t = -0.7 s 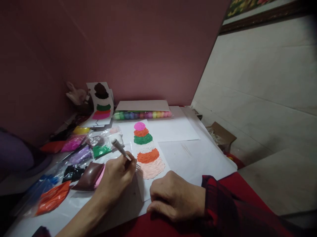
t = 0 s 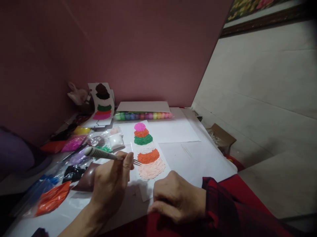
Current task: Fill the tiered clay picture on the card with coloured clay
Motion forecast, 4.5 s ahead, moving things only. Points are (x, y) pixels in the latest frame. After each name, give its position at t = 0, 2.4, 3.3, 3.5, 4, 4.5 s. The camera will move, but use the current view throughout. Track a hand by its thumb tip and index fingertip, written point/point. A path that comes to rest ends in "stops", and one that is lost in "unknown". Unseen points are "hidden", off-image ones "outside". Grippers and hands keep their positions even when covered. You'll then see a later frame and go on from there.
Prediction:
metal fork with white handle: (114, 157) hidden hidden hidden (148, 161) (136, 148)
wooden toothpick: (187, 151) (153, 148) (146, 146) (146, 148) (147, 150) (148, 156)
right hand: (150, 208)/(160, 207) (159, 147)/(156, 150) (154, 148)/(149, 149) (153, 148)/(149, 152) (155, 149)/(151, 151) (155, 154)/(151, 156)

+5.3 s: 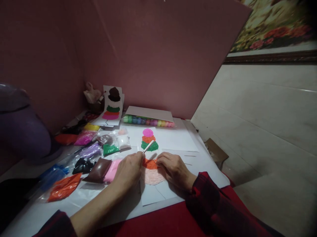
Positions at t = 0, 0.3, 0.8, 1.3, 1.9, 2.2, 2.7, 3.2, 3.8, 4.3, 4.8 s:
metal fork with white handle: (146, 149) (146, 150) (145, 150) (145, 150) (145, 149) (140, 141) (173, 178) (183, 168) (173, 170) stops
wooden toothpick: (156, 163) (156, 166) (157, 176) (161, 190) (176, 177) (177, 155) (173, 154) stops
left hand: (142, 161)/(143, 165) (141, 159)/(143, 164) (143, 157)/(142, 165) (143, 158)/(143, 164) (144, 157)/(143, 164) (141, 148)/(144, 151) (171, 182)/(182, 180) (170, 207)/(169, 201) (166, 210)/(166, 213) stops
right hand: (160, 165)/(157, 168) (161, 169)/(159, 173) (165, 179)/(161, 183) (171, 191)/(165, 196) (183, 176)/(179, 180) (183, 153)/(178, 154) (164, 191)/(156, 187) (169, 174)/(168, 177) (163, 178)/(161, 181) (163, 178)/(161, 182) (164, 177)/(162, 179)

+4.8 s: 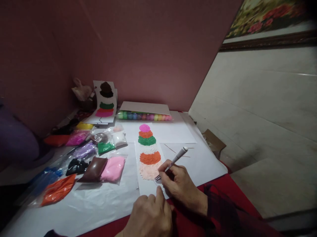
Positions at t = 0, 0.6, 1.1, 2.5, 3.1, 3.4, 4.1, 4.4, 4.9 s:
metal fork with white handle: (171, 164) (180, 166) (159, 152) (156, 161) (155, 160) (157, 160) (158, 160) (157, 162) (157, 163)
right hand: (162, 171)/(159, 174) (164, 172)/(159, 170) (148, 159)/(146, 164) (146, 166)/(142, 170) (146, 166)/(142, 168) (146, 165)/(143, 168) (148, 166)/(145, 169) (147, 168)/(145, 173) (146, 170)/(145, 174)

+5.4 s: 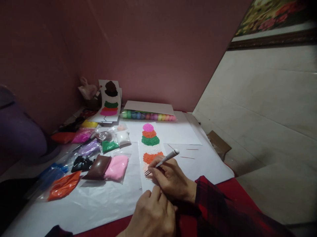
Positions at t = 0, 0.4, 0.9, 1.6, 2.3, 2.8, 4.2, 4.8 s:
metal fork with white handle: (162, 162) (162, 164) (162, 165) (163, 164) (172, 159) (166, 164) stops
left hand: (171, 202)/(169, 211) (171, 202)/(170, 211) (171, 202)/(170, 212) (170, 202)/(169, 211) (173, 205)/(167, 204) (173, 206)/(170, 203) (170, 204)/(168, 210) (172, 206)/(168, 205)
right hand: (153, 170)/(149, 173) (153, 170)/(150, 175) (152, 171)/(150, 175) (154, 172)/(151, 176) (163, 165)/(163, 172) (158, 170)/(157, 178) (156, 171)/(154, 178) (160, 170)/(158, 177)

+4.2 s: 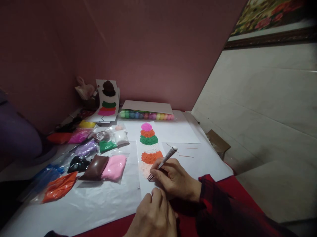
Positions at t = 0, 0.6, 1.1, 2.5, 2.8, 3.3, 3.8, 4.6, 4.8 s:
metal fork with white handle: (162, 163) (164, 162) (175, 151) (169, 157) (170, 157) (169, 157) (170, 156) (170, 157) (172, 154)
left hand: (169, 203)/(166, 210) (171, 206)/(167, 205) (173, 205)/(167, 199) stops
right hand: (154, 170)/(151, 178) (158, 169)/(156, 176) (167, 157)/(167, 164) (164, 165)/(164, 172) (163, 165)/(163, 172) (164, 164)/(164, 171) (165, 164)/(165, 171) (165, 164)/(166, 171) (167, 161)/(167, 167)

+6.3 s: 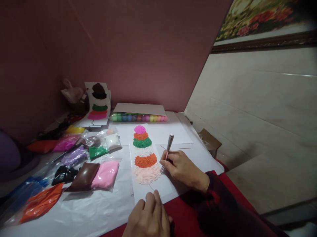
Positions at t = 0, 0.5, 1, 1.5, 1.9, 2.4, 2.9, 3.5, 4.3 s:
metal fork with white handle: (167, 153) (166, 153) (169, 149) (169, 149) (168, 148) (167, 149) (169, 147) (172, 149) (156, 161)
right hand: (162, 160)/(161, 167) (162, 159)/(160, 165) (163, 155)/(162, 161) (162, 154)/(161, 160) (162, 153)/(161, 161) (161, 154)/(160, 161) (163, 153)/(161, 159) (160, 154)/(157, 157) (144, 164)/(140, 165)

